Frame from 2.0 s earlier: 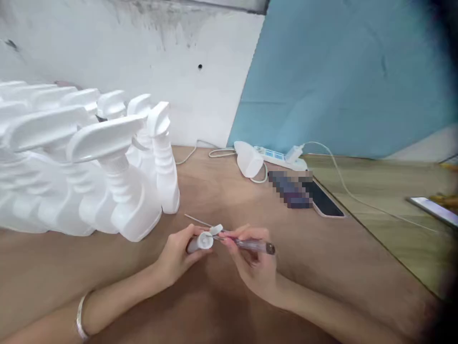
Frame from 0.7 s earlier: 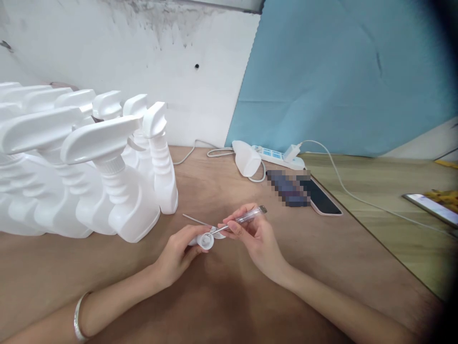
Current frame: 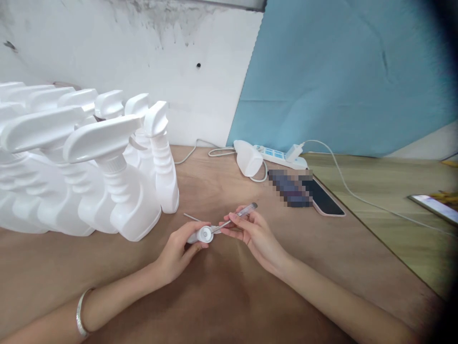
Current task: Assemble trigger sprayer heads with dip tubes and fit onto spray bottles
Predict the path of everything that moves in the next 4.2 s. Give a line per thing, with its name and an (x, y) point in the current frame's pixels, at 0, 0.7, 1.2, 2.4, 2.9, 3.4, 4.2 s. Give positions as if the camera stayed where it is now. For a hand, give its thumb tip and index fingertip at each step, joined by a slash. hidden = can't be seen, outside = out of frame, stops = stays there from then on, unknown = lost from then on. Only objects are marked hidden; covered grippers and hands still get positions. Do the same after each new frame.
white trigger sprayer head: (203, 235) (198, 235) (199, 239) hidden (296, 259) stops
clear-handled screwdriver: (236, 217) (231, 251) (229, 262) (286, 196) (225, 285) (234, 239) (245, 234)
white ring washer: hidden hidden (219, 256) hidden hidden (230, 277) (230, 277)
white plastic bottle body: (166, 177) (166, 177) (166, 177) (166, 177) (166, 177) (166, 177) (175, 177)
white trigger sprayer head: (156, 117) (156, 117) (156, 117) (156, 117) (156, 117) (156, 117) (192, 112)
left hand: (207, 241)/(210, 227) (197, 242)/(212, 238) (200, 243)/(206, 233) unknown
right hand: (233, 213)/(239, 215) (216, 231)/(215, 239) (212, 245)/(210, 251) (278, 202)/(285, 212) (232, 280)/(232, 280) (237, 242)/(230, 232) (173, 121)/(177, 129)

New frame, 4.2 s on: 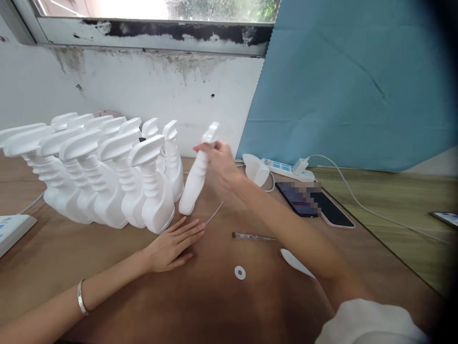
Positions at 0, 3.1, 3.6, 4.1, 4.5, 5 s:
white plastic bottle body: (194, 183) (248, 168) (245, 171) stops
white trigger sprayer head: (210, 135) hidden hidden (224, 203) (215, 240) (211, 270)
thin translucent dip tube: hidden hidden hidden (320, 233) (301, 246) (278, 237)
left hand: (190, 253)/(205, 233) (259, 178)/(243, 168) (244, 187)/(236, 179) (218, 237)/(223, 218) (216, 252)/(212, 217) (221, 280)/(206, 269)

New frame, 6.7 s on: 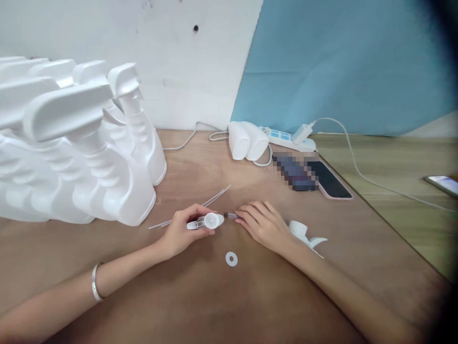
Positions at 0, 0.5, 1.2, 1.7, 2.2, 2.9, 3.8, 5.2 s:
clear-handled screwdriver: (238, 216) (252, 268) (256, 249) (258, 286) (264, 245) (257, 254) (262, 250) (241, 228)
white trigger sprayer head: (208, 222) (209, 228) (208, 227) (210, 232) (211, 234) (210, 232) (212, 239) (211, 232)
left hand: (215, 231)/(212, 216) (218, 236)/(217, 221) (214, 236)/(214, 219) (215, 239)/(218, 224) (214, 241)/(218, 227) (213, 238)/(218, 224) (213, 244)/(224, 233) (216, 241)/(218, 224)
right hand: (240, 218)/(237, 214) (243, 266)/(258, 284) (243, 248)/(250, 252) (239, 268)/(233, 274) (248, 245)/(252, 240) (239, 248)/(245, 256) (245, 242)/(254, 249) (235, 231)/(239, 204)

